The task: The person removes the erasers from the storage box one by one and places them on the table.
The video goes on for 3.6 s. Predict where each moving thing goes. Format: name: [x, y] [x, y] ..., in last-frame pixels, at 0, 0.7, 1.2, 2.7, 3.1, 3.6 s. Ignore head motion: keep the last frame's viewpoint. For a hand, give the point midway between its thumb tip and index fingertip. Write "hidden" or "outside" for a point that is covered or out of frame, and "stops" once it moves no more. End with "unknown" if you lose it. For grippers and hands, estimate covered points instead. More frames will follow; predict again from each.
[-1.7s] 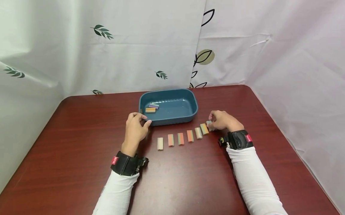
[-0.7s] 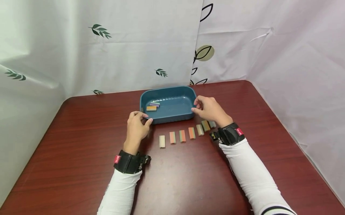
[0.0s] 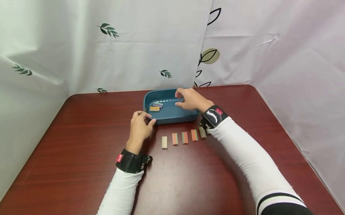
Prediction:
right hand: [176, 102] [162, 105] [160, 105] [152, 112] [152, 111] [152, 107]

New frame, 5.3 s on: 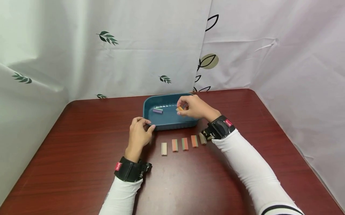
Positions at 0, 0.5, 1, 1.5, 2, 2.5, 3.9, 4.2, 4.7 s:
yellow-orange striped eraser: [180, 109] [188, 115] [184, 126] [181, 131] [178, 135] [178, 135] [182, 134] stops
right hand: [179, 111] [188, 117] [184, 128] [179, 135] [176, 137] [175, 136] [163, 108] [160, 106] [158, 109]

